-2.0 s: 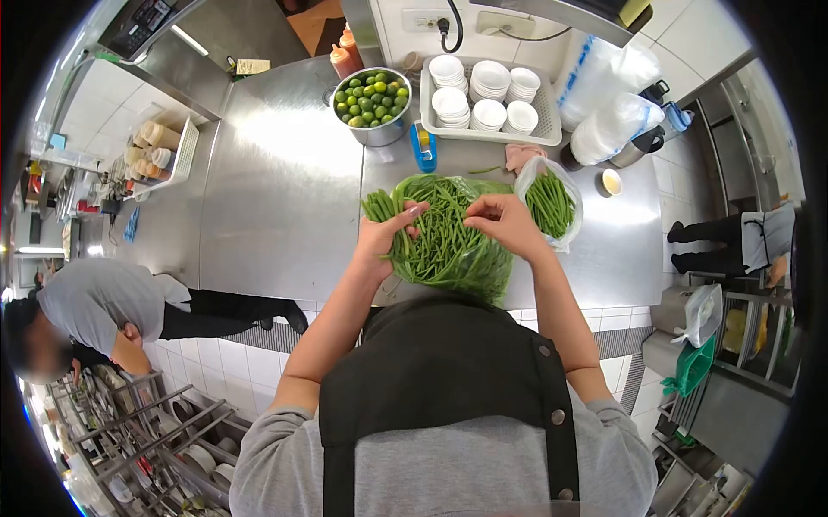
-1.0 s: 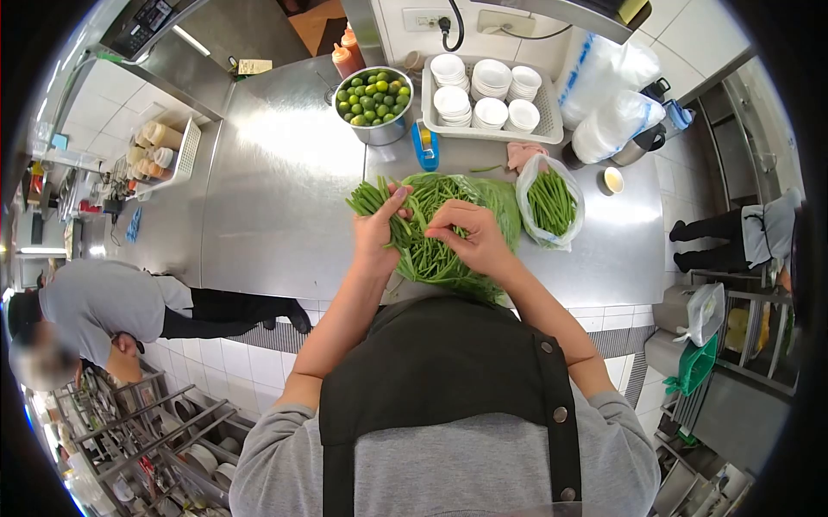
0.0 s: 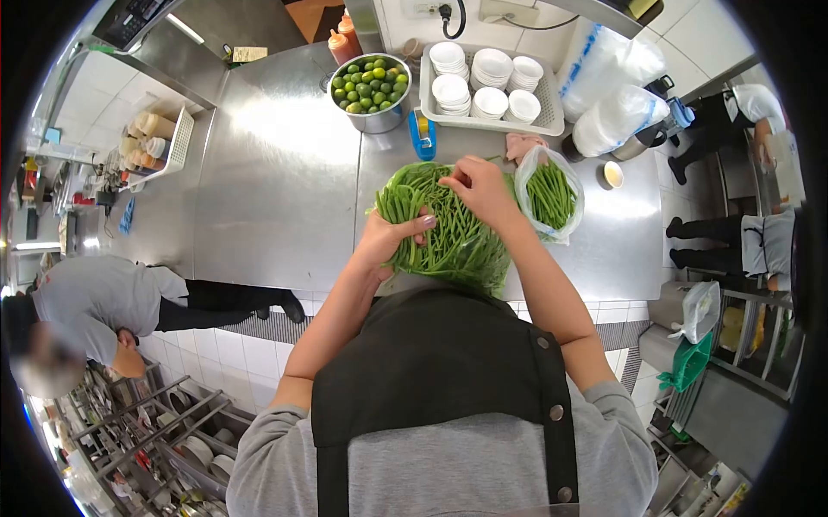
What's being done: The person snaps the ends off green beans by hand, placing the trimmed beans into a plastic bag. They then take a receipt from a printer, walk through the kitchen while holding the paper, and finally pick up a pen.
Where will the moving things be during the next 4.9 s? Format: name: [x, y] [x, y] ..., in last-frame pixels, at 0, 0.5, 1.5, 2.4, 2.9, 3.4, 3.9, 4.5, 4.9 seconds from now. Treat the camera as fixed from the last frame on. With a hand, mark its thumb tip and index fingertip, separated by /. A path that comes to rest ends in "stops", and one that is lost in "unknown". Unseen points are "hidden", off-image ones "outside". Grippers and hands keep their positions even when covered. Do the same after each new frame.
large bunch of green beans: [401, 208] [398, 206] [382, 202] [376, 208] [386, 212] [392, 208] [396, 215] [365, 200] [369, 212]
left hand: [430, 218]/[427, 209] [419, 204]/[414, 204] [395, 197]/[403, 190] [379, 186]/[385, 179] [407, 206]/[404, 205] [423, 214]/[420, 208] [420, 217]/[418, 211] [385, 186]/[385, 182] [378, 199]/[385, 188]
right hand: [447, 182]/[457, 180] [448, 211]/[457, 210] [442, 210]/[449, 214] [467, 188]/[467, 185] [466, 217]/[478, 217] [439, 213]/[443, 216] [433, 193]/[440, 193] [414, 227]/[420, 229] [468, 184]/[467, 180]

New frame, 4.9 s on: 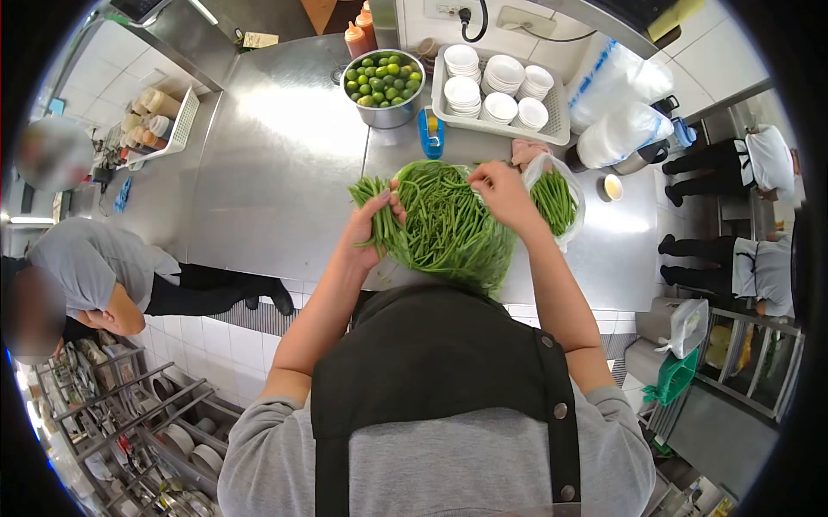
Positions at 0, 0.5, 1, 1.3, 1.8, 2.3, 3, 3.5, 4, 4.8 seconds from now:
large bunch of green beans: [376, 204] [386, 201] [421, 190] [410, 202] [368, 188] [369, 194] [388, 210] [412, 202] [346, 183] [377, 198]
left hand: [387, 191]/[394, 181] [412, 200]/[409, 197] [452, 205]/[444, 193] [441, 209]/[434, 194] [400, 181]/[396, 177] [396, 182]/[394, 179] [409, 206]/[406, 208] [448, 216]/[441, 209] [372, 170]/[360, 165] [402, 188]/[389, 184]
right hand: [475, 184]/[474, 181] [475, 180]/[479, 181] [450, 189]/[451, 186] [453, 181]/[458, 181] [442, 203]/[439, 217] [420, 209]/[418, 212] [462, 221]/[453, 217] [453, 196]/[453, 192] [771, 285]/[781, 309] [424, 224]/[429, 220]

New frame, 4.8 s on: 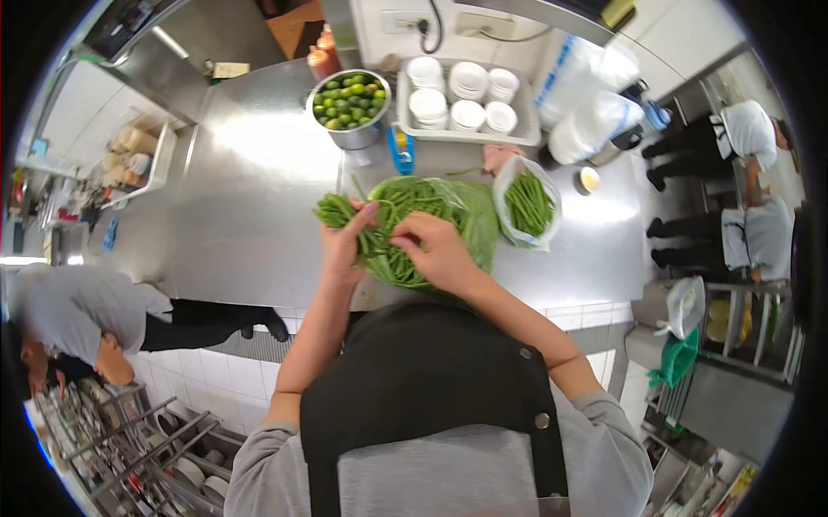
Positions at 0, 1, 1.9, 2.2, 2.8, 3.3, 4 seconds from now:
large bunch of green beans: [349, 221] [390, 247] [485, 230] [569, 193] [521, 185] [523, 187] hidden
left hand: [373, 208]/[360, 206] [419, 260]/[410, 223] [479, 267]/[459, 190] [500, 215]/[498, 190] [511, 212]/[515, 170] [512, 202]/[518, 162] [447, 219]/[446, 196]
right hand: [397, 242]/[401, 237] [536, 140]/[526, 133] [483, 208]/[470, 215] [565, 172]/[562, 176] [519, 188]/[531, 177] [522, 201]/[527, 178] [573, 207]/[574, 203]

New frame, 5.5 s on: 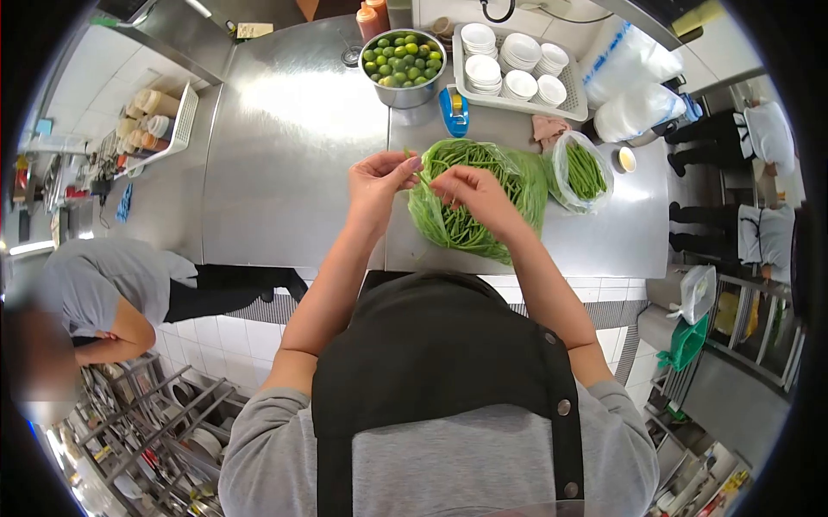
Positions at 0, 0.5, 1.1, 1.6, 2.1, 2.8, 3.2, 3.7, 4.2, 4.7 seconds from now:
small bunch of green beans: [417, 171] [430, 165] [428, 171] [431, 191] [409, 167] [394, 151] [407, 161] [415, 181] [451, 195] [425, 166]
left hand: [415, 161]/[413, 157] [423, 159]/[423, 157] [426, 162]/[429, 157] [443, 194]/[437, 187] [433, 156]/[436, 152] [421, 139]/[424, 139] [437, 149]/[440, 158] [434, 162]/[437, 175] [470, 197]/[461, 194] [440, 159]/[449, 175]
right hand: [439, 181]/[437, 188] [462, 177]/[461, 171] [491, 188]/[489, 178] [450, 186]/[452, 185] [476, 185]/[477, 183] [474, 177]/[473, 173] [468, 163]/[468, 168] [489, 196]/[484, 187] [487, 181]/[491, 178] [483, 185]/[483, 182]

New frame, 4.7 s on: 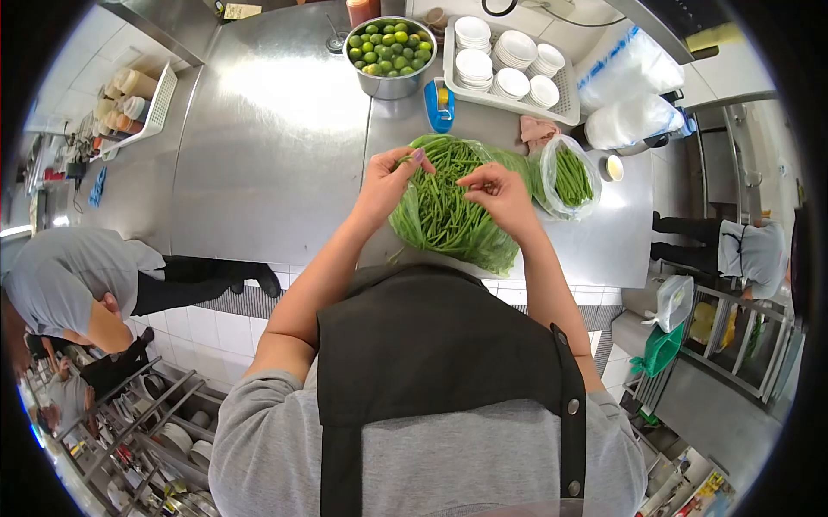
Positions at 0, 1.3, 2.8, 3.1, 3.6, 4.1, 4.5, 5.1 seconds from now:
small bunch of green beans: [405, 162] [372, 179] [374, 160] [406, 178] [384, 189] [395, 185] [426, 185] [414, 184]
left hand: [421, 155]/[430, 173] [382, 146]/[372, 164] [378, 132]/[382, 145] [431, 169]/[425, 183] [380, 193]/[381, 189] [412, 195]/[405, 184] [442, 194]/[440, 181] [441, 195]/[433, 189]
right hand: [467, 186]/[466, 182] [422, 164]/[431, 165] [448, 160]/[451, 170] [450, 203]/[470, 203] [426, 191]/[416, 182] [431, 193]/[427, 189] [460, 190]/[457, 172] [479, 178]/[475, 163]

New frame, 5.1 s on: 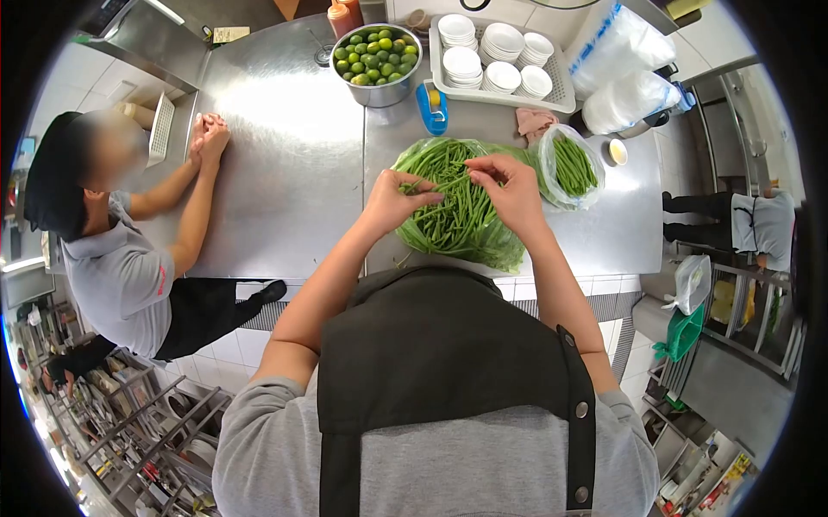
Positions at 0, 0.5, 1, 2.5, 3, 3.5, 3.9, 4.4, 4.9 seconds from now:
small bunch of green beans: [411, 190] [422, 196] [411, 197] [396, 159] [398, 157] [399, 155] [405, 171] [357, 149] [400, 188]
left hand: [439, 199]/[431, 192] [447, 205]/[444, 212] [438, 204]/[442, 208] [407, 139]/[409, 143] [410, 139]/[413, 145] [410, 140]/[412, 143] [428, 155]/[432, 158] [362, 128]/[370, 123] [425, 186]/[429, 182]
right hand: [474, 178]/[469, 163] [463, 195]/[444, 171] [457, 192]/[459, 186] [439, 185]/[434, 175] [452, 167]/[444, 166] [441, 176]/[438, 179] [442, 182]/[448, 182] [468, 185]/[480, 190] [455, 204]/[458, 199]

